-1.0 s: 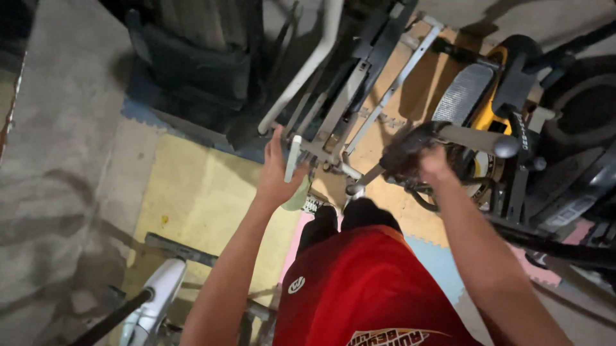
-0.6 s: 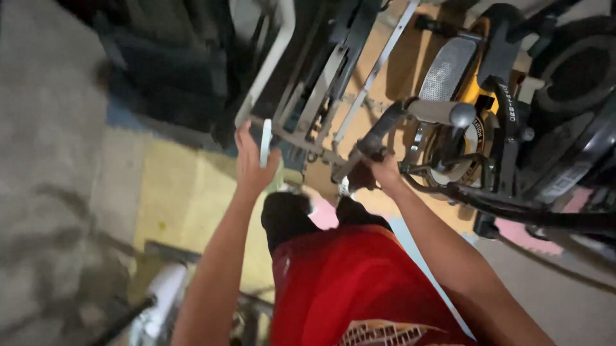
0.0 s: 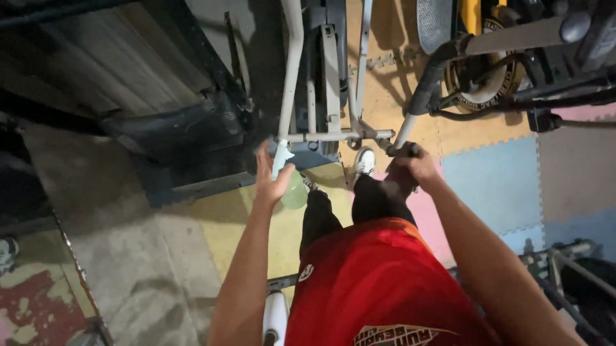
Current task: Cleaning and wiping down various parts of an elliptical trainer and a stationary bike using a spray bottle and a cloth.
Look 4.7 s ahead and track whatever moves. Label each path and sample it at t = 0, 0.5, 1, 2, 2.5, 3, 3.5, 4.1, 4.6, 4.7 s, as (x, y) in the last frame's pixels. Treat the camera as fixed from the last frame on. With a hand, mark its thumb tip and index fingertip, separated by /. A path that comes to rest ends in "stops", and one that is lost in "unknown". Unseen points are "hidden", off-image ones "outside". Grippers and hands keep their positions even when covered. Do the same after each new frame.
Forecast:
green spray bottle with white trigger: (291, 181) (303, 178) (297, 178) (353, 190) (367, 189) (366, 191) (368, 193) (310, 184) (242, 147) (244, 138)
dark reddish-brown cloth: (401, 171) (346, 157) (351, 164) (427, 145) (428, 152) (429, 156) (433, 158) (403, 170) (355, 183) (342, 178)
grey elliptical trainer with black saddle: (329, 48) (329, 48) (330, 42) (370, 36) (375, 36) (373, 40) (373, 40) (362, 43) stops
left hand: (291, 166)/(266, 141) (311, 174)/(290, 162) (299, 165)/(267, 137) (364, 167)/(354, 141) (379, 168)/(368, 141) (378, 166)/(361, 141) (378, 168)/(362, 141) (321, 165)/(315, 144) (250, 140)/(252, 126) (251, 132)/(252, 115)
right hand: (401, 160)/(399, 154) (342, 161)/(349, 137) (343, 155)/(323, 132) (410, 133)/(388, 129) (415, 137)/(390, 130) (418, 142)/(399, 133) (420, 143)/(399, 132) (382, 173)/(381, 169) (348, 185)/(354, 185) (336, 179)/(341, 182)

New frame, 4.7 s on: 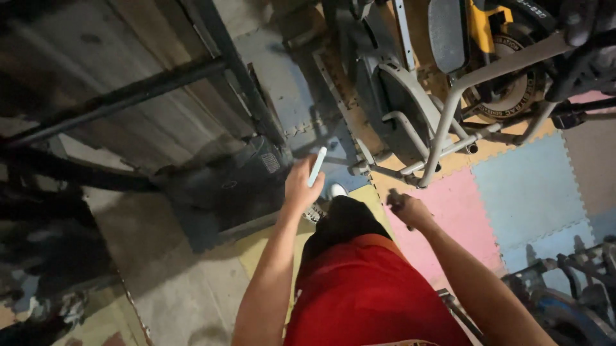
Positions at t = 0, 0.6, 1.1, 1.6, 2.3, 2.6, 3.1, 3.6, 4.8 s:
green spray bottle with white trigger: (314, 179) (322, 73) outside outside outside outside outside outside (342, 50)
dark reddish-brown cloth: (398, 202) (377, 56) outside outside outside outside outside outside (368, 9)
grey elliptical trainer with black saddle: (393, 77) (393, 77) (393, 77) (375, 64) (376, 59) (381, 48) (376, 40) (380, 31) (380, 31)
left hand: (320, 173)/(318, 157) (332, 66)/(330, 41) outside outside outside outside outside outside (346, 43)/(344, 33)
right hand: (392, 204)/(396, 206) (374, 67)/(378, 55) outside outside outside outside outside outside/(436, 3) (369, 26)/(363, 9)

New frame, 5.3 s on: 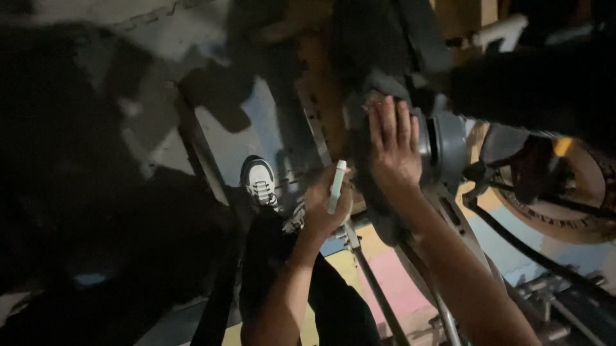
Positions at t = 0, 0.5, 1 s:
green spray bottle with white trigger: (338, 197) (326, 173) (317, 169)
dark reddish-brown cloth: (383, 108) (351, 40) (373, 66)
left hand: (347, 183)/(348, 169) (331, 160)/(333, 142) (325, 158)/(324, 139)
right hand: (378, 138)/(375, 106) (351, 32)/(361, 24) (366, 94)/(385, 54)

